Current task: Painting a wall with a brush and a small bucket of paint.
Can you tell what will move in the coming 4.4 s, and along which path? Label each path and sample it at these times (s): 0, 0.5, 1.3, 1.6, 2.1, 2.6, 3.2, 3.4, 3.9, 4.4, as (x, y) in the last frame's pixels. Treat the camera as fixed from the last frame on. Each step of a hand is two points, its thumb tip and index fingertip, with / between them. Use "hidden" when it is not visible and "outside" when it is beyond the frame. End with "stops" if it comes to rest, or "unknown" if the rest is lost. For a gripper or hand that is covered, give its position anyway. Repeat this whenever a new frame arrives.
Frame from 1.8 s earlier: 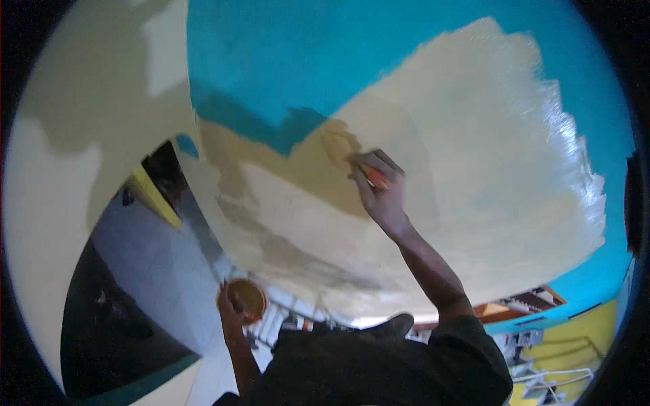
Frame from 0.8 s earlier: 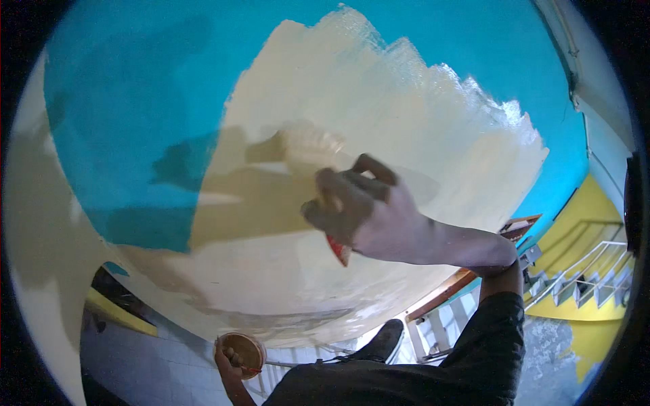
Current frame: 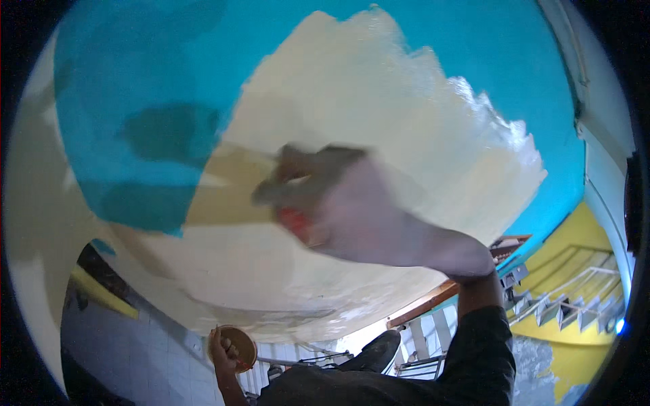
paintbrush with red-tipped handle: (295, 193) (325, 116) (296, 81) (214, 178) (168, 240) (178, 244) (213, 184) (277, 123) (194, 224) (186, 231)
small paint bucket with red handle: (234, 350) (235, 359) (228, 367) (228, 365) (218, 385) (219, 376) (223, 392) (219, 385) (226, 362) (232, 388)
left hand: (214, 330)/(219, 339) (219, 339)/(223, 347) (212, 347)/(219, 359) (210, 350)/(216, 358) (196, 372)/(204, 378) (198, 367)/(205, 374) (203, 371)/(211, 381) (202, 366)/(212, 379) (207, 349)/(212, 356) (212, 371)/(219, 379)
right hand: (297, 214)/(279, 197) (347, 124)/(320, 127) (310, 131)/(278, 119) (217, 224)/(216, 216) (183, 251)/(174, 250) (191, 270)/(183, 266) (233, 191)/(218, 193) (285, 153)/(265, 157) (206, 263)/(206, 257) (190, 273)/(187, 266)

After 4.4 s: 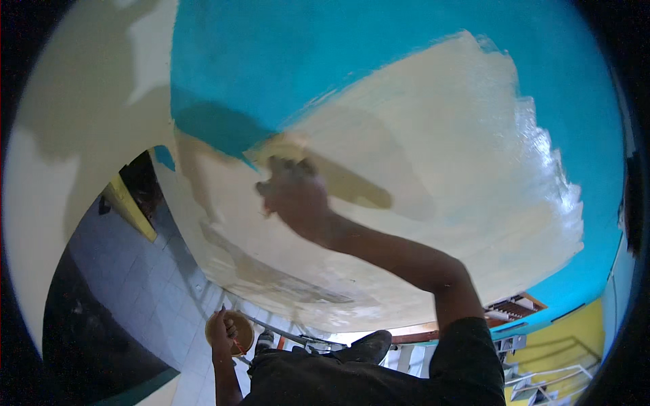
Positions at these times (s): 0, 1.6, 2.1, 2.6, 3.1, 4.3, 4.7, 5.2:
paintbrush with red-tipped handle: (278, 164) (277, 241) (310, 288) (295, 300) (275, 304) hidden (284, 289) (314, 315)
small paint bucket with red handle: (231, 333) (232, 308) (239, 309) (271, 303) (273, 307) (274, 293) (273, 292) (298, 306)
left hand: (219, 310)/(221, 320) (214, 282)/(215, 296) (229, 277)/(229, 290) (261, 269)/(257, 279) (282, 279)/(274, 293) (280, 267)/(274, 279) (275, 261)/(269, 275) (300, 280)/(289, 295)
right hand: (264, 204)/(265, 195) (279, 245)/(274, 241) (320, 289)/(316, 285) (306, 296)/(302, 295) (274, 321)/(270, 313) (256, 309)/(252, 303) (289, 298)/(284, 291) (332, 311)/(326, 309)

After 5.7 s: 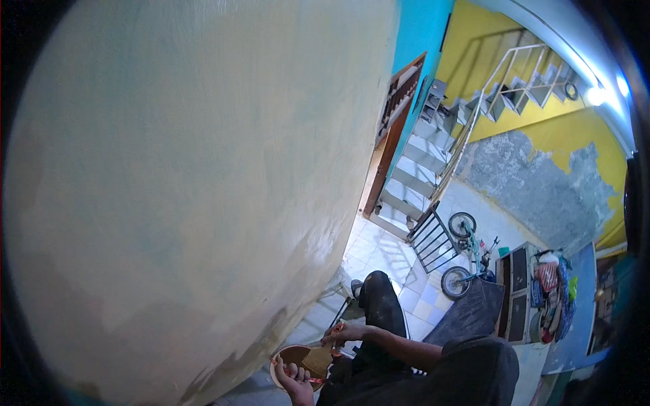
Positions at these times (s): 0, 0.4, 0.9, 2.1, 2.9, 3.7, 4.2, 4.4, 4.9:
paintbrush with red-tipped handle: (323, 353) (338, 334) (348, 325) (356, 323) (366, 325) (359, 328) (372, 329) (370, 330) (366, 331)
small paint bucket with red handle: (301, 367) (319, 340) (335, 333) (346, 332) (352, 334) (360, 339) stops
left hand: (276, 358)/(285, 366) (295, 345)/(308, 350) (315, 326)/(324, 336) (339, 321)/(347, 332) (356, 325)/(367, 337) (353, 339)/(352, 348) (342, 349)/(336, 355) (340, 348)/(337, 351) (339, 344)/(340, 351)
right hand: (326, 339)/(325, 345) (340, 322)/(339, 326) (356, 315)/(353, 320) (359, 320)/(358, 322) (368, 323)/(368, 323) (366, 324)/(365, 322) (374, 326)/(373, 325) stops

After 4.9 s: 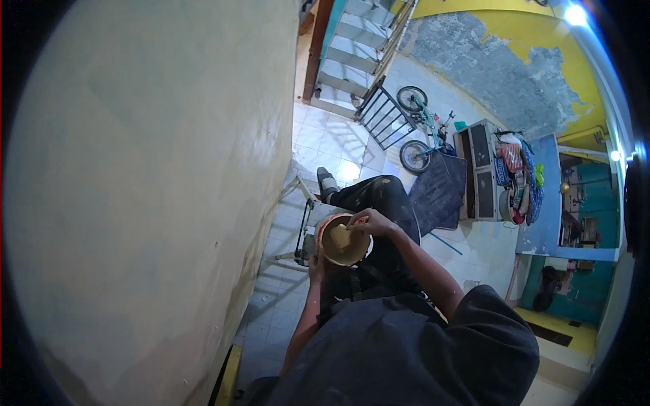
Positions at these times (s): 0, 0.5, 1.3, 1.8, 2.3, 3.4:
paintbrush with red-tipped handle: (345, 230) (357, 230) (344, 238) (347, 236) (341, 236) (312, 248)
small paint bucket with red handle: (343, 240) (343, 237) (339, 236) (339, 241) (329, 249) (295, 259)
left hand: (320, 249)/(323, 256) (323, 249)/(328, 251) (325, 248)/(320, 253) (330, 227)/(335, 236) (319, 237)/(331, 249) (254, 255)/(274, 266)
right hand: (353, 227)/(350, 225) (364, 227)/(362, 225) (352, 236)/(349, 234) (353, 234)/(351, 231) (346, 238)/(343, 238) (323, 231)/(320, 237)

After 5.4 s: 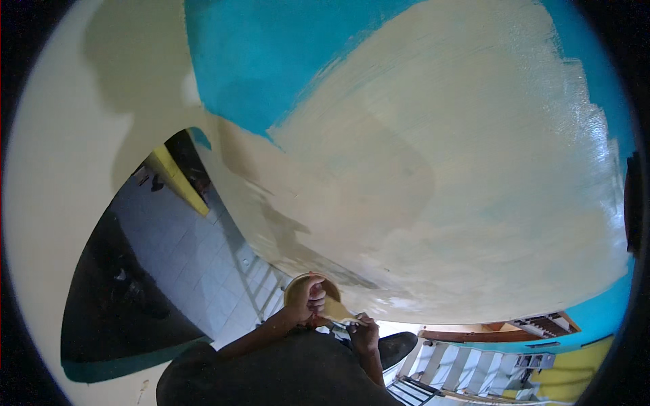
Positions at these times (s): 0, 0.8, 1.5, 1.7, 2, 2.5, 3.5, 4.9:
paintbrush with red-tipped handle: (341, 314) (329, 306) (308, 286) (313, 283) (322, 268) (336, 201) (284, 141) (290, 125)
small paint bucket with red handle: (311, 297) (298, 298) (274, 284) (263, 272) (259, 262) (258, 253) (241, 284) (276, 276)
left hand: (322, 277)/(314, 292) (305, 277)/(302, 285) (265, 256)/(276, 256) (255, 250)/(266, 246) (243, 234)/(252, 239) (242, 225)/(248, 230) (224, 263)/(232, 267) (274, 248)/(278, 253)
right hand: (363, 319)/(358, 320) (351, 304)/(341, 305) (322, 289)/(321, 289) (332, 286)/(331, 285) (332, 279)/(334, 275) (364, 215)/(362, 211) (297, 143)/(294, 139) (297, 138)/(292, 130)

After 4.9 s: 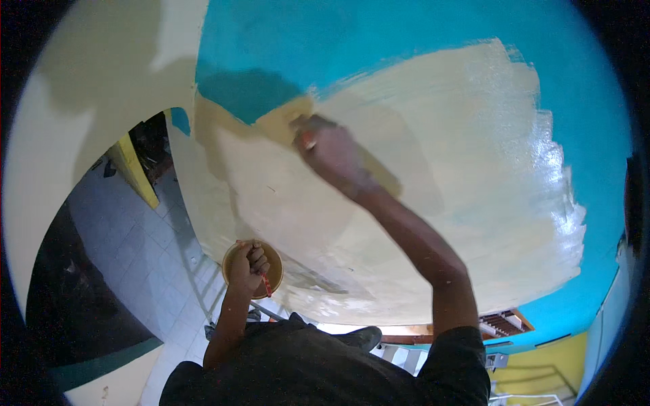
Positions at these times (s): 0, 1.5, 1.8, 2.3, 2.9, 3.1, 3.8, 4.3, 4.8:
paintbrush with red-tipped handle: (303, 120) (347, 98) (505, 53) (342, 102) (292, 143) (397, 150) (410, 121) (278, 170) (255, 140)
small paint bucket with red handle: (253, 269) (243, 278) (248, 277) (257, 274) (236, 283) (244, 275) (253, 281) (236, 280) (232, 286)
left hand: (251, 240)/(256, 246) (240, 247)/(243, 257) (247, 245)/(249, 255) (251, 247)/(254, 259) (236, 256)/(235, 266) (239, 251)/(240, 263) (248, 252)/(251, 265) (226, 252)/(233, 266) (221, 256)/(227, 269)
right hand: (308, 134)/(302, 125) (334, 117)/(335, 115) (500, 50)/(498, 47) (332, 133)/(327, 121) (300, 163)/(296, 156) (404, 162)/(397, 151) (392, 150)/(392, 138) (266, 190)/(271, 188) (248, 151)/(243, 149)

